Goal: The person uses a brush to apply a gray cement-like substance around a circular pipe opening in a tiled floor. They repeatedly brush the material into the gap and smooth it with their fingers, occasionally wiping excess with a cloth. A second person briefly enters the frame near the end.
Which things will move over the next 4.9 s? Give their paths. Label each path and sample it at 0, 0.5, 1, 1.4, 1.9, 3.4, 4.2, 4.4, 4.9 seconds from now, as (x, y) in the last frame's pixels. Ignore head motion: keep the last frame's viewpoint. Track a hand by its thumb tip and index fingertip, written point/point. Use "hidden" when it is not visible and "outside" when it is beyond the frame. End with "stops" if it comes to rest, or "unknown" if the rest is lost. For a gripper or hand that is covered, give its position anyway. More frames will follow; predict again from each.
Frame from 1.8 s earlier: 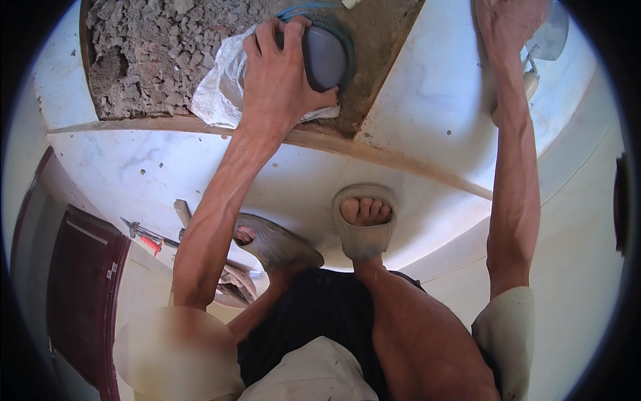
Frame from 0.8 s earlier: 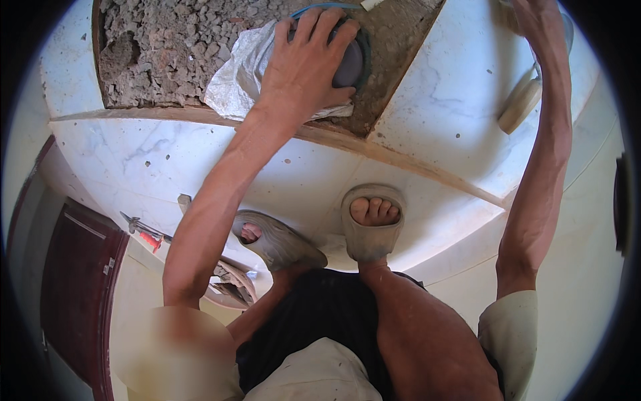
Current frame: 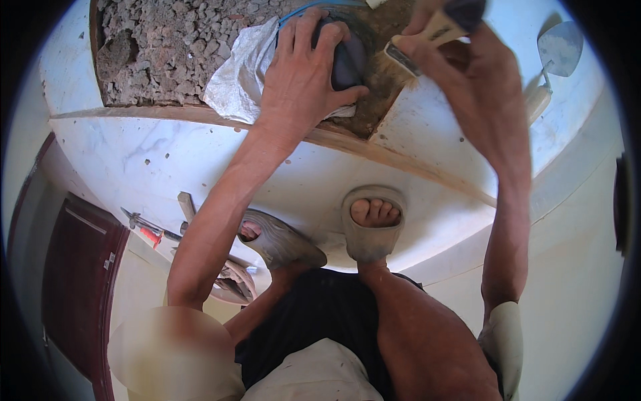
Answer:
wooden paintbrush with dark handle tip: (426, 42) (378, 6) outside outside (380, 21) (397, 27) outside outside hidden
coiled blue wire with white taped end: (339, 12) (329, 12) (323, 11) (315, 11) (324, 15) (322, 14) (319, 21) (321, 19) (323, 17)
left hand: (359, 88)/(341, 33) (368, 85)/(348, 34) (361, 74)/(342, 33) (360, 75)/(340, 32) (362, 68)/(318, 26) (354, 72)/(315, 23) (356, 70)/(317, 22) (356, 68)/(315, 19) (355, 69)/(295, 29)
right hand: (407, 37)/(420, 23) outside outside outside (372, 13)/(371, 7) (404, 18)/(409, 12) outside outside outside

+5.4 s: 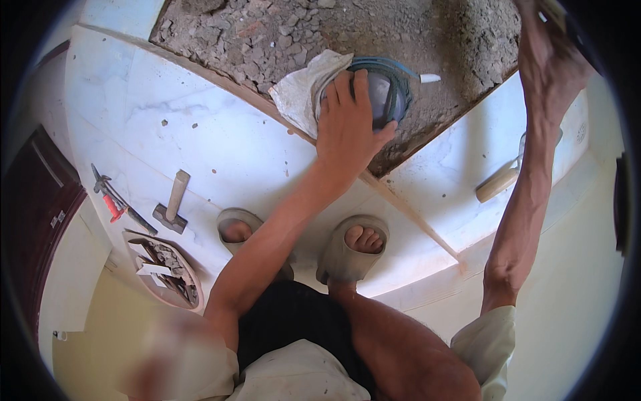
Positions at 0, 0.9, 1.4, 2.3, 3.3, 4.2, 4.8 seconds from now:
wooden paintbrush with dark handle tip: (556, 22) (532, 131) (544, 164) (498, 121) (508, 24) (457, 53) (432, 68)
coiled blue wire with white taped end: (389, 72) (399, 68) (399, 68) (399, 68) (399, 68) (404, 73) (401, 73)
left hand: (388, 122)/(363, 71) (379, 40)/(418, 44) outside outside (347, 87)/(348, 83) (399, 135)/(387, 78) (390, 127)/(383, 70)
right hand: outside (536, 136)/(536, 135) (548, 168)/(548, 164) (495, 138)/(501, 123) (460, 4)/outside (417, 32)/(417, 24) (434, 67)/(437, 70)

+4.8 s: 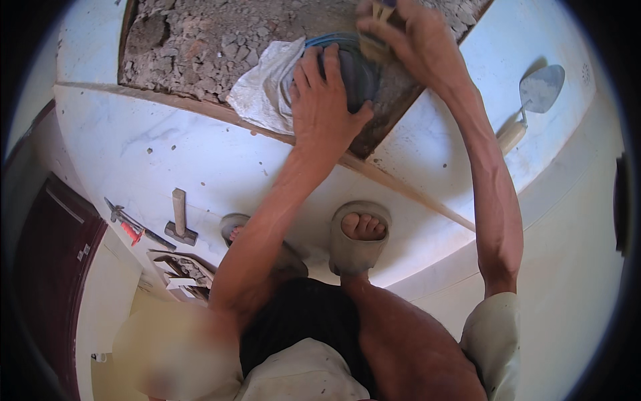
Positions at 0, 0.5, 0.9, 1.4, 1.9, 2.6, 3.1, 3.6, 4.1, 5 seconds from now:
wooden paintbrush with dark handle tip: (377, 28) (407, 28) (420, 33) (364, 148) (390, 103) (329, 66) (386, 12) (397, 110) (385, 120) (395, 143)
coiled blue wire with white taped end: (349, 44) (363, 43) (352, 46) (360, 44) (364, 46) (352, 44) (343, 42) hidden hidden (365, 71)
left hand: (364, 103)/(334, 48) (367, 98)/(342, 43) (353, 96)/(331, 46) (353, 94)/(343, 43) (344, 98)/(353, 50) (388, 133)/(380, 96) (338, 110)/(336, 86) (331, 105)/(335, 83) (344, 88)/(367, 67) (352, 98)/(354, 85)
right hand: (376, 26)/(384, 28) outside (393, 14)/(397, 11) (358, 156)/(358, 137) (391, 102)/(390, 98) (331, 72)/(325, 69) (372, 13)/(370, 12) (413, 107)/(409, 108) (386, 128)/(391, 128) (399, 132)/(386, 130)

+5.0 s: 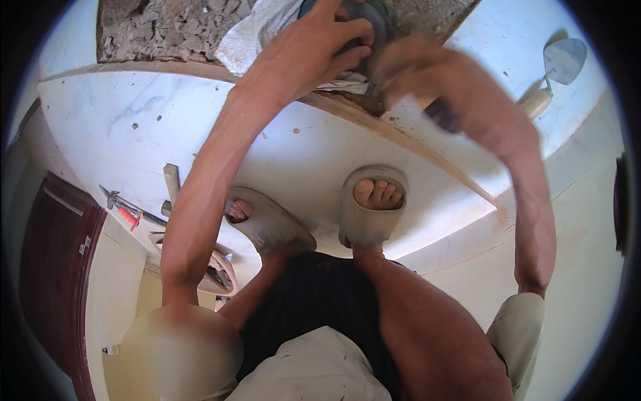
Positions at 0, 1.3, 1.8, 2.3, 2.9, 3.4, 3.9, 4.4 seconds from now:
wooden paintbrush with dark handle tip: (419, 98) outside outside outside outside outside outside outside
coiled blue wire with white taped end: (381, 15) outside outside outside outside stops
left hand: (365, 48)/(367, 34) (365, 54)/(368, 44) (372, 51)/(376, 41) (395, 60)/(383, 18) (324, 5)/outside (307, 3)/outside outside outside
right hand: (423, 86)/(409, 83) outside outside outside outside outside (387, 1)/outside (378, 6)/outside

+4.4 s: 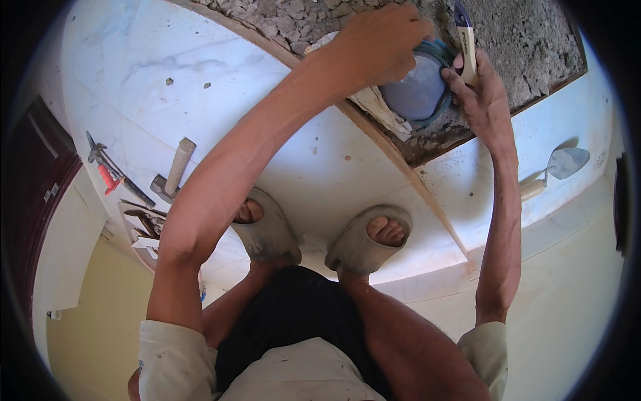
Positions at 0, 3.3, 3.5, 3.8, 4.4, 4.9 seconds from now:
wooden paintbrush with dark handle tip: (468, 55) hidden hidden (573, 129) (548, 150) (548, 150)
coiled blue wire with white taped end: (437, 50) (434, 70) (426, 57) (428, 45) stops
crumpled white sack cloth: (376, 105) (376, 105) (376, 105) (376, 105) (359, 45) (354, 40)
left hand: (410, 44)/(421, 41) (417, 100)/(455, 65) (413, 108)/(423, 46) (381, 109)/(395, 52) (370, 110)/(358, 82) (360, 120)/(357, 113)

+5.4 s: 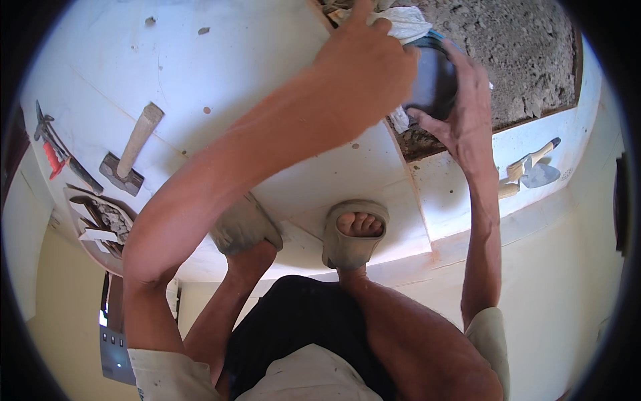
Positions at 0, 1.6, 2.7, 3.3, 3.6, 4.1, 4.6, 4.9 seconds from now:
crumpled white sack cloth: (403, 26) (368, 35) (385, 61) (403, 122) (401, 121) (402, 122) (401, 118) (406, 124)
left hand: (384, 74)/(390, 57) (373, 125)/(387, 112) (392, 148)/(398, 130) (383, 115)/(387, 98) (386, 117)/(378, 102) (388, 115)/(370, 100) (394, 121)/(367, 113) (383, 121)/(365, 106)
right hand: (423, 105)/(445, 47) (442, 131)/(446, 119) (452, 119)/(463, 117) (404, 153)/(414, 132) (407, 157)/(404, 122) (418, 158)/(413, 140) (418, 162)/(411, 140) (434, 145)/(429, 131)

